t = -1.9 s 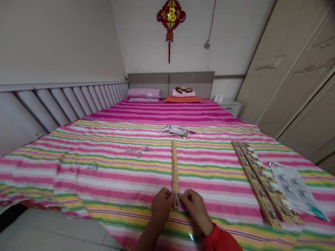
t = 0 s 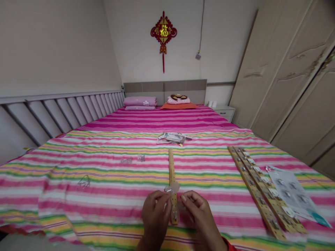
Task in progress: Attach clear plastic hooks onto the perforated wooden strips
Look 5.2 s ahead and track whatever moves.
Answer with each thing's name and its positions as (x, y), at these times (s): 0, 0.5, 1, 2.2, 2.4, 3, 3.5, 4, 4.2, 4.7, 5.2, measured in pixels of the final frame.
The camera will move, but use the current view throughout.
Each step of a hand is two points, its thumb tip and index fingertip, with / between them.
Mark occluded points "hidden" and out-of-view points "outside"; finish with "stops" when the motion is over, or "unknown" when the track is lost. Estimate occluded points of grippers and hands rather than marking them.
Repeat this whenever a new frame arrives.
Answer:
clear plastic adhesive hook: (172, 189) (177, 199) (182, 196) (173, 190) (174, 190) (174, 192) (174, 192) (173, 193) (173, 193) (173, 195) (174, 196)
left hand: (165, 197)/(170, 194) (170, 208)/(175, 206) (173, 210)/(175, 206) (172, 193)/(168, 191) (172, 193)/(168, 192) (172, 194)/(169, 192) (172, 196)/(169, 193) (171, 196)/(172, 190) (170, 196)/(173, 188) (172, 196)/(173, 190) (162, 186)/(162, 183)
right hand: (182, 196)/(183, 201) (184, 197)/(183, 202) (189, 192)/(189, 197) (176, 185)/(179, 189) (176, 185)/(178, 189) (176, 186)/(179, 190) (176, 186)/(179, 190) (175, 187)/(179, 190) (174, 187)/(179, 190) (174, 187)/(178, 185) (175, 182)/(179, 187)

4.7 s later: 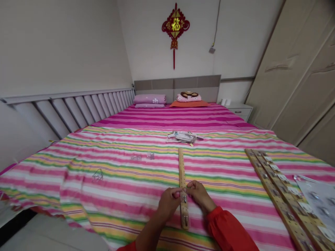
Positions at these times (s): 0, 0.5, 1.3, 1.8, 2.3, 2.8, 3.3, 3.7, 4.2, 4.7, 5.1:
clear plastic adhesive hook: (133, 158) (133, 158) (134, 157) (138, 159) (156, 175) (155, 181) (144, 181) (145, 177) (150, 178) (170, 203) (181, 212)
clear plastic adhesive hook: (139, 158) (139, 158) (139, 157) (143, 157) (163, 177) (162, 184) (161, 179) (161, 182) (163, 181) stops
left hand: (182, 197)/(184, 191) (172, 186)/(172, 183) (133, 159)/(131, 160) (133, 162)/(133, 162) (152, 176)/(148, 177) (153, 178)/(149, 179) (142, 179)/(141, 179) (142, 179)/(141, 178) (151, 178)/(149, 181) (167, 196)/(161, 191) (178, 202)/(171, 194)
right hand: (185, 188)/(189, 187) (186, 183)/(190, 188) (186, 182)/(189, 188) (188, 182)/(190, 188) (172, 173)/(171, 170) (165, 176)/(165, 178) (164, 174)/(164, 176) (162, 178)/(162, 181) (163, 170)/(162, 167) (171, 196)/(172, 199) (181, 206)/(183, 207)

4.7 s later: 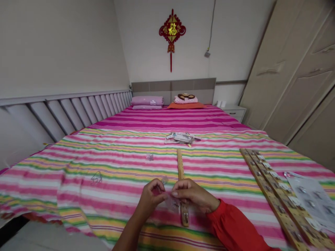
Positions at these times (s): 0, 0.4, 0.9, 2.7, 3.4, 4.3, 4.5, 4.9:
clear plastic adhesive hook: (172, 201) (182, 209) (188, 182) (182, 183) stops
clear plastic adhesive hook: (164, 181) (164, 181) (164, 181) (164, 181) (164, 181) (183, 199) (190, 212) (184, 192)
left hand: (168, 195)/(162, 191) (179, 201)/(172, 193) (176, 179)/(174, 178) (178, 187)/(184, 181) (162, 179)/(158, 177) (173, 196)/(176, 196) (179, 205)/(185, 210) (173, 198)/(180, 196)
right hand: (173, 194)/(174, 197) (182, 203)/(184, 205) (191, 179)/(195, 183) (183, 177)/(189, 182) (189, 175)/(191, 182) (189, 192)/(191, 199) (191, 202)/(196, 209) (194, 200)/(193, 208)

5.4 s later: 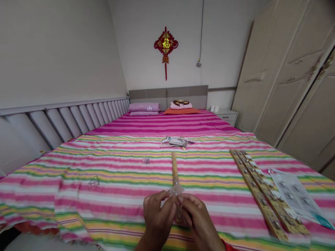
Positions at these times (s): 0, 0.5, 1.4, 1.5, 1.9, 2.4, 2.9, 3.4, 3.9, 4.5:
clear plastic adhesive hook: (176, 190) (178, 187) (177, 172) stops
left hand: (171, 199)/(175, 196) (176, 196)/(181, 192) (167, 172)/(170, 172) (168, 172)/(171, 171) (169, 171)/(173, 171) (168, 171)/(172, 169) (170, 172)/(175, 170) (170, 172)/(175, 171) (151, 160)/(150, 159) (146, 156)/(143, 157)
right hand: (180, 196)/(178, 201) (180, 191)/(183, 197) (179, 168)/(182, 171) (178, 168)/(182, 171) (178, 169)/(181, 171) (178, 169)/(181, 171) (177, 169)/(181, 172) (176, 169)/(180, 172) (179, 166)/(181, 171) (179, 166)/(181, 170)

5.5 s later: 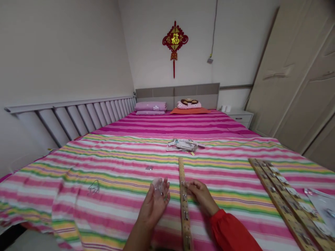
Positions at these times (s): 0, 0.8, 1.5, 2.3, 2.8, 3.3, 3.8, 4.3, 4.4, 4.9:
clear plastic adhesive hook: (159, 187) (185, 205) (184, 169) (182, 172) stops
clear plastic adhesive hook: (149, 168) (149, 168) (149, 168) (149, 168) (149, 168) (149, 168) (149, 168) (150, 168) (149, 168) (165, 180)
left hand: (153, 182)/(160, 180) (182, 201)/(187, 197) (179, 173)/(181, 169) (178, 175)/(180, 170) (178, 176)/(180, 171) (178, 177)/(181, 171) (162, 169)/(161, 166) (151, 166)/(152, 167) (151, 166)/(151, 167) (160, 176)/(157, 176)
right hand: (186, 183)/(188, 187) (189, 206)/(192, 212) (186, 170)/(188, 175) (184, 170)/(187, 174) (184, 171)/(187, 174) (183, 171)/(187, 173) (190, 170)/(191, 174) (190, 174)/(191, 176) (190, 174)/(191, 176) (193, 174)/(193, 177)

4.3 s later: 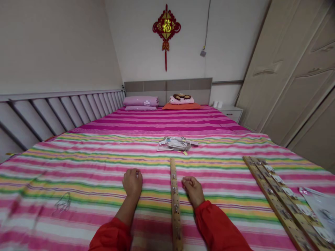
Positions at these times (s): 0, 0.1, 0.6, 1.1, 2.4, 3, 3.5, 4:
clear plastic adhesive hook: (137, 172) (136, 173) (152, 189) (170, 199) (176, 196) (175, 162) (172, 162) (172, 164)
left hand: (138, 171)/(139, 172) (137, 172)/(138, 172) (146, 186)/(143, 185) (160, 198)/(160, 199) (173, 196)/(172, 187) (173, 164)/(172, 159) (169, 163)/(169, 161) (167, 167)/(171, 161)
right hand: (182, 179)/(184, 180) (182, 179)/(184, 180) (186, 180)/(186, 183) (175, 219)/(176, 213) (182, 197)/(183, 199) (175, 164)/(179, 163) (174, 164)/(174, 163) (174, 165)/(175, 163)

